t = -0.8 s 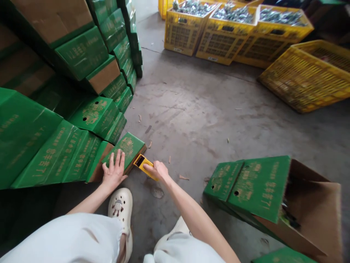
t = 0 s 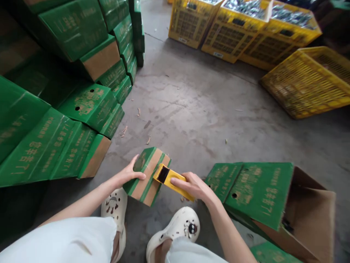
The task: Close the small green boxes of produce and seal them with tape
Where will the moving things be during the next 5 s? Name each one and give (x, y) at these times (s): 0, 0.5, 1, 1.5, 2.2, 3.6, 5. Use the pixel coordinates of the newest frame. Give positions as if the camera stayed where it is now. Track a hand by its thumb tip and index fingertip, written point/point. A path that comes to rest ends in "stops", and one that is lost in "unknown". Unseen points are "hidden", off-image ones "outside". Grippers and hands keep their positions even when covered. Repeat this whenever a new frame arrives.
small green cardboard box: (147, 175) (143, 166) (139, 168) (139, 166) (137, 160) (91, 89) (88, 87)
yellow tape dispenser: (173, 182) (154, 180) (180, 202) (164, 179) (172, 171) (173, 172) (159, 162)
left hand: (143, 175)/(137, 155) (140, 192)/(137, 161) (134, 183)/(135, 155) (134, 181)/(136, 154) (137, 155)/(131, 142) (113, 118)/(116, 101) (108, 90)/(99, 71)
right hand: (170, 180)/(180, 188) (150, 175)/(161, 183) (180, 199)/(189, 211) (157, 173)/(164, 179) (170, 163)/(174, 176) (170, 166)/(177, 177) (158, 156)/(164, 168)

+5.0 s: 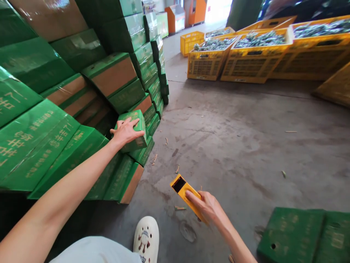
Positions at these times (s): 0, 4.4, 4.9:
small green cardboard box: (131, 131) (115, 137) (115, 137)
yellow tape dispenser: (189, 197) (197, 184) (197, 184)
small green cardboard box: (335, 240) (335, 240) (240, 222)
left hand: (144, 131)/(138, 119) (182, 224)/(186, 210) (190, 207)/(189, 202)
right hand: (187, 190)/(196, 205) outside unknown

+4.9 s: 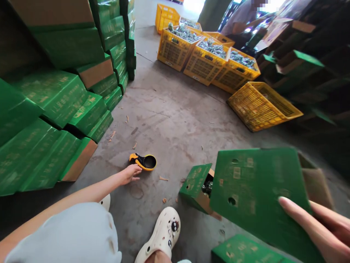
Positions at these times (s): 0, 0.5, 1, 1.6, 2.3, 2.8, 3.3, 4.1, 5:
small green cardboard box: (180, 181) (144, 171) (137, 180) (137, 181) (140, 179) (137, 182) (136, 182) (140, 182) (137, 184)
left hand: (144, 168)/(144, 166) (129, 157)/(130, 159) (123, 167)/(124, 157) (132, 174)/(127, 159) (139, 187)/(143, 175) (134, 165)/(129, 172) (136, 163)/(131, 171) (136, 187)/(143, 189) (114, 173)/(119, 154)

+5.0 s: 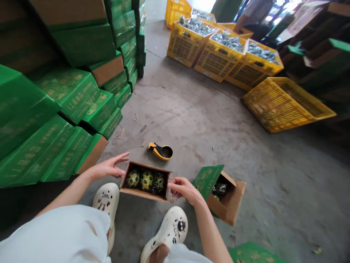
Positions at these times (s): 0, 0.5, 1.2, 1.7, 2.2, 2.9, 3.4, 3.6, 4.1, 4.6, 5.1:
yellow tape dispenser: (161, 152) (161, 152) (161, 152) (161, 152) (161, 152) (161, 152) (161, 152) (161, 152) (162, 147) (152, 161) (143, 176)
left hand: (125, 170)/(129, 151) (141, 173)/(137, 161) (139, 172)/(137, 162) (139, 171)/(138, 163) (145, 186)/(148, 166) (139, 194)/(146, 172) (137, 188)/(144, 172) (135, 187)/(142, 175) (134, 185)/(142, 173) (134, 183)/(142, 174) (126, 173)/(132, 165)
right hand: (168, 183)/(173, 188) (162, 182)/(169, 179) (167, 187)/(166, 169) (147, 187)/(151, 167) (149, 179)/(152, 163) (144, 190)/(149, 168) (145, 189)/(149, 168) (145, 186)/(149, 166) (158, 152)/(164, 150) (151, 158)/(161, 166) (142, 174)/(155, 178)

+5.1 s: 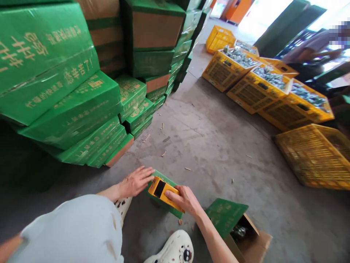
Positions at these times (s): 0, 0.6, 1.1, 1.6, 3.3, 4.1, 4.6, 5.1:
yellow tape dispenser: (166, 194) (166, 194) (164, 193) (170, 196) (165, 196) (180, 206) (180, 204) (197, 217)
left hand: (147, 184)/(154, 177) (155, 181)/(154, 184) (156, 178)/(152, 182) (138, 167)/(138, 170) (146, 174)/(148, 168) (151, 201)/(158, 174) (158, 205)/(171, 185) (154, 203)/(170, 185)
right hand: (166, 191)/(176, 200) (166, 192)/(176, 200) (164, 192)/(175, 200) (169, 192)/(179, 202) (166, 191)/(174, 197) (180, 203)/(188, 209) (179, 200)/(186, 205) (195, 214)/(204, 220)

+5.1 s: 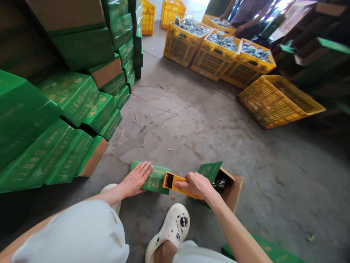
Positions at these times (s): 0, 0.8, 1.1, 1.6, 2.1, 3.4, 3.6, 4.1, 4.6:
yellow tape dispenser: (180, 185) (165, 178) (182, 182) (182, 180) (187, 179) (168, 181) (167, 167) (165, 178) (172, 175)
small green cardboard box: (150, 178) (137, 170) (137, 169) (138, 169) (137, 169) (147, 182) (150, 171) stops
left hand: (144, 189)/(153, 167) (142, 183)/(152, 162) (142, 180)/(154, 162) (149, 186)/(161, 171) (146, 184)/(162, 171) (146, 181)/(144, 171) (148, 172)/(144, 162) (149, 161)/(151, 168) (143, 159)/(140, 162)
right hand: (178, 183)/(188, 185) (162, 175)/(170, 175) (177, 178)/(186, 182) (178, 178)/(187, 182) (178, 179)/(185, 174) (174, 174)/(167, 186) (172, 166)/(168, 174) (167, 179)/(167, 183) (171, 177)/(178, 182)

